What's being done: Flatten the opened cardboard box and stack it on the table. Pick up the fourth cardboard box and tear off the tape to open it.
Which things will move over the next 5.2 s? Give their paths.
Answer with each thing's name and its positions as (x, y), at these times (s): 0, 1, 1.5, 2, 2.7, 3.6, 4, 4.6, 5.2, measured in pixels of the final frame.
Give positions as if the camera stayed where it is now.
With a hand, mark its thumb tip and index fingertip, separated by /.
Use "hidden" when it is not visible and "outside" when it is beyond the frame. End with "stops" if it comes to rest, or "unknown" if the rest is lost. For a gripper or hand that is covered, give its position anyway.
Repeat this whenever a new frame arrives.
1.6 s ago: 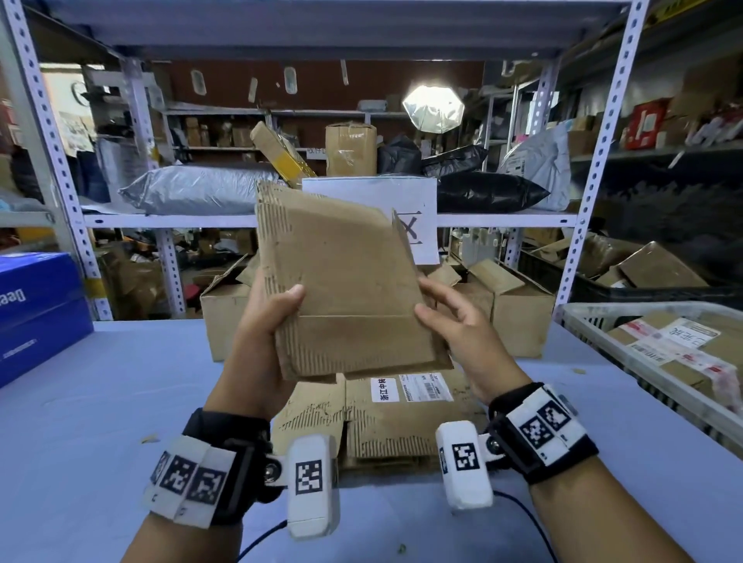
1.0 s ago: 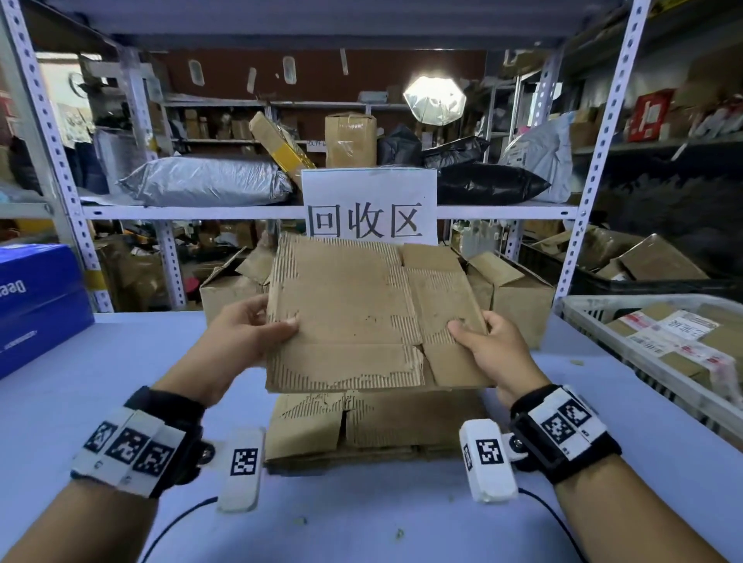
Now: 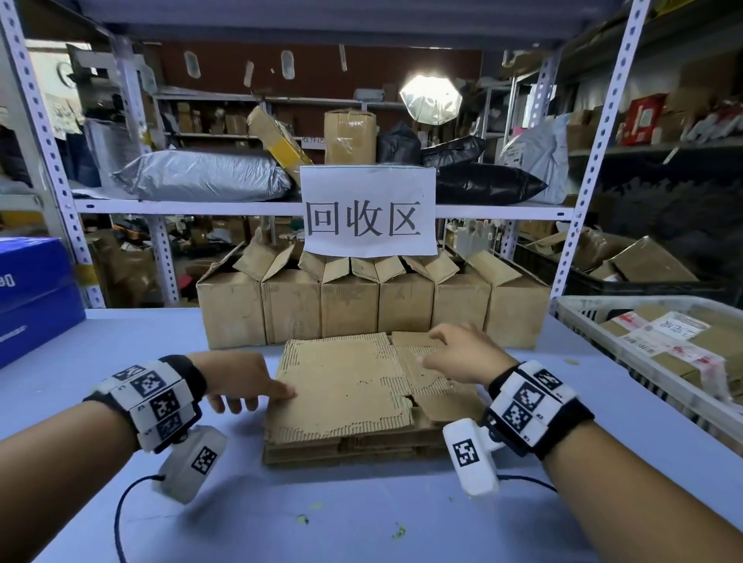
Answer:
flattened brown cardboard box: (369, 383) (366, 401) stops
open-flapped brown cardboard box: (232, 304) (220, 291) (188, 218) (380, 272) (405, 314) (377, 313) (388, 313) (392, 305) (396, 280)
left hand: (295, 388)/(265, 402) (204, 259)/(204, 272) (154, 222)/(164, 223) (302, 257)/(266, 231) (356, 355)/(343, 269) (330, 307)/(318, 263) (302, 303)/(321, 251) (304, 275)/(324, 280) (302, 272)/(276, 263)
right hand: (417, 356)/(428, 332) (232, 278)/(252, 273) (269, 221)/(264, 237) (460, 270)/(443, 281) (459, 278)/(485, 261) (406, 319)/(451, 246) (463, 295)/(459, 249) (454, 308)/(463, 283) (518, 276)/(464, 283)

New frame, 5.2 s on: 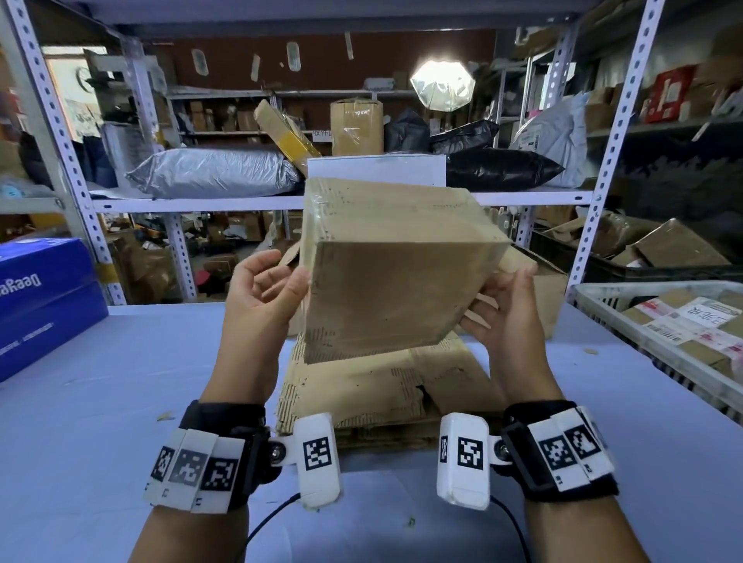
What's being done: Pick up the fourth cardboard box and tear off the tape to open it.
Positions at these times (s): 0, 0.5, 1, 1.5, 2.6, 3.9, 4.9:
open-flapped brown cardboard box: (395, 269) (398, 285) (370, 333) (375, 311) (385, 322) (385, 315) (379, 312)
strip of clear packing tape: hidden (424, 240) (370, 338) (375, 311) (405, 318) (413, 310) (417, 301)
left hand: (307, 265)/(282, 256) (355, 289)/(320, 260) (337, 331)/(329, 252) (339, 307)/(273, 215) (365, 313)/(357, 296) (370, 302)/(360, 279) (360, 297)/(352, 277)
right hand: (529, 263)/(473, 272) (499, 292)/(478, 291) (408, 287)/(415, 269) (404, 298)/(432, 268) (377, 327)/(469, 255) (397, 307)/(462, 254) (397, 303)/(451, 253)

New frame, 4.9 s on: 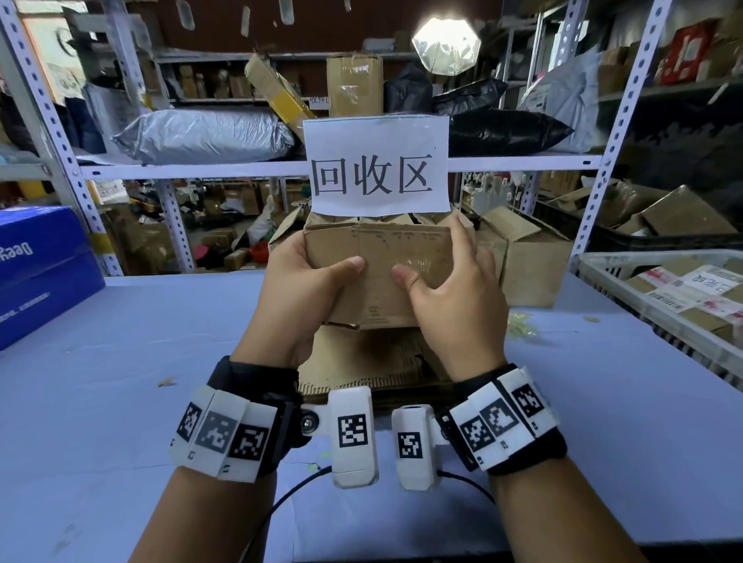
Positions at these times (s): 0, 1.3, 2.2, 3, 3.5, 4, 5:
open-flapped brown cardboard box: (378, 276) (378, 275) (365, 265) (366, 254) (366, 251) (424, 244) (412, 269)
strip of clear packing tape: (418, 265) (442, 259) (452, 258) (470, 251) (474, 253) (460, 237) (441, 260)
left hand: (360, 260)/(351, 239) (349, 262)/(340, 241) (324, 253)/(312, 230) (318, 248)/(307, 228) (311, 252)/(306, 231) (379, 234)/(361, 178) (407, 322)/(398, 205)
right hand: (397, 266)/(454, 215) (426, 254)/(456, 217) (446, 248)/(445, 251) (475, 248)/(463, 251) (487, 247)/(477, 251) (472, 232)/(465, 236) (460, 234)/(498, 212)

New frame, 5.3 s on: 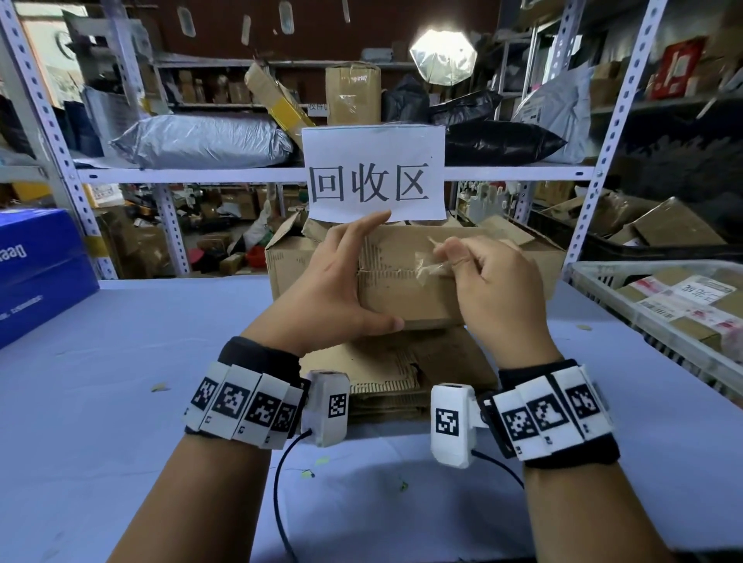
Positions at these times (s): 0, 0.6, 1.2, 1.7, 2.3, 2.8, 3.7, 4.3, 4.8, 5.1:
strip of clear packing tape: (433, 267) (434, 256) (443, 276) (447, 274) (457, 280) (455, 284) (462, 268) (466, 268) (465, 267) (486, 266)
left hand: (399, 324)/(385, 214) (402, 339)/(394, 226) (411, 340)/(400, 222) (411, 340)/(401, 226) (400, 344)/(393, 227) (397, 343)/(389, 226) (397, 343)/(393, 226) (399, 344)/(392, 226) (399, 346)/(394, 229) (395, 342)/(388, 224)
right hand: (443, 241)/(435, 256) (441, 250)/(439, 252) (448, 261)/(456, 258) (423, 270)/(451, 281) (464, 265)/(486, 247) (441, 307)/(454, 274) (475, 253)/(477, 269) (453, 267)/(475, 271) (463, 263)/(472, 275) (496, 255)/(490, 260)

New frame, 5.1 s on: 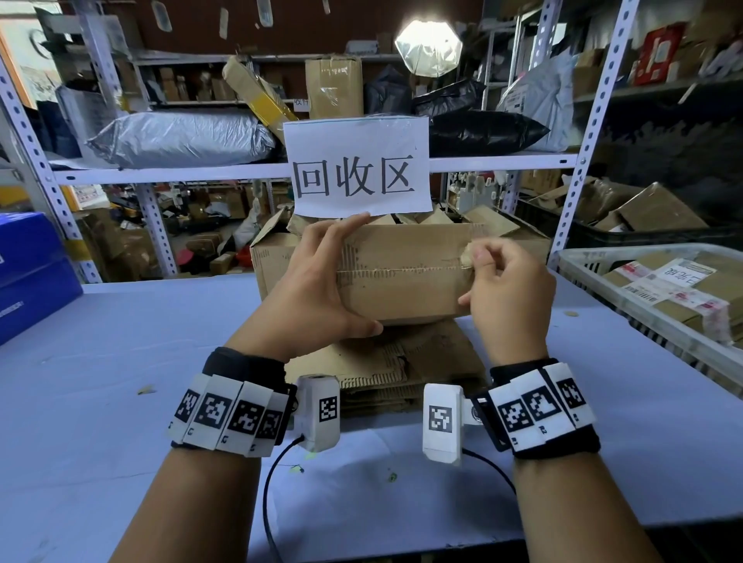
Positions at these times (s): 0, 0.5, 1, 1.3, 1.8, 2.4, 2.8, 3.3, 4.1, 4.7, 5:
open-flapped brown cardboard box: (397, 273) (399, 273) (379, 263) (361, 257) (358, 258) (360, 260) (361, 258) (353, 259) stops
strip of clear packing tape: (469, 255) (485, 258) (443, 250) (411, 244) (395, 249) (424, 258) (426, 254) (419, 252) (436, 269) (501, 314) (500, 320)
left hand: (380, 334)/(369, 217) (377, 335)/(365, 218) (346, 324)/(330, 213) (356, 315)/(326, 210) (375, 317)/(348, 207) (379, 318)/(355, 209) (375, 316)/(352, 206) (370, 317)/(345, 208) (366, 314)/(340, 203) (367, 317)/(344, 208) (368, 317)/(346, 206)
right hand: (478, 244)/(472, 249) (465, 255)/(481, 249) (462, 235)/(466, 229) (393, 242)/(412, 210) (382, 252)/(401, 239) (444, 241)/(414, 254) (419, 249)/(408, 249) (431, 248)/(415, 248) (433, 258)/(432, 243) (503, 304)/(506, 310) (511, 297)/(514, 307)

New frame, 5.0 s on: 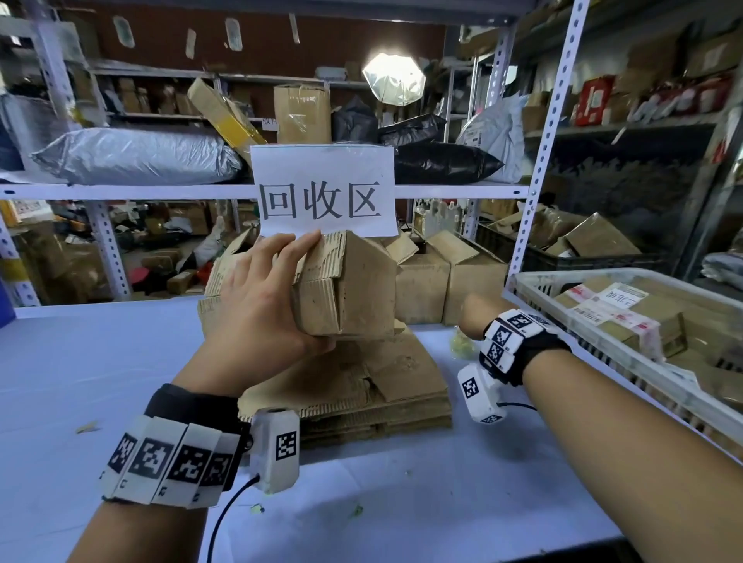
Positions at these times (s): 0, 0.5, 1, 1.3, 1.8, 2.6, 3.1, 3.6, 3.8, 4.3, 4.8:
open-flapped brown cardboard box: (319, 287) (315, 276) (299, 267) (297, 259) (316, 233) (289, 245) (351, 255) (351, 261) (349, 265) (326, 337) (335, 368)
left hand: (334, 345)/(312, 234) (333, 334)/(298, 224) (287, 294)/(221, 205) (210, 261)/(236, 258) (255, 289)/(221, 228) (242, 263)/(243, 245) (271, 294)/(260, 220) (319, 320)/(302, 272) (301, 300)/(306, 285) (243, 349)/(234, 312) (261, 379)/(260, 353)
right hand: (473, 320)/(475, 329) (356, 330)/(356, 222) (343, 323)/(365, 204) (355, 301)/(372, 197) (390, 251)/(399, 194) (348, 311)/(370, 204) (396, 271)/(417, 238) (466, 242)/(421, 233) (457, 258)/(426, 245) (426, 343)/(427, 311) (424, 372)/(426, 362)

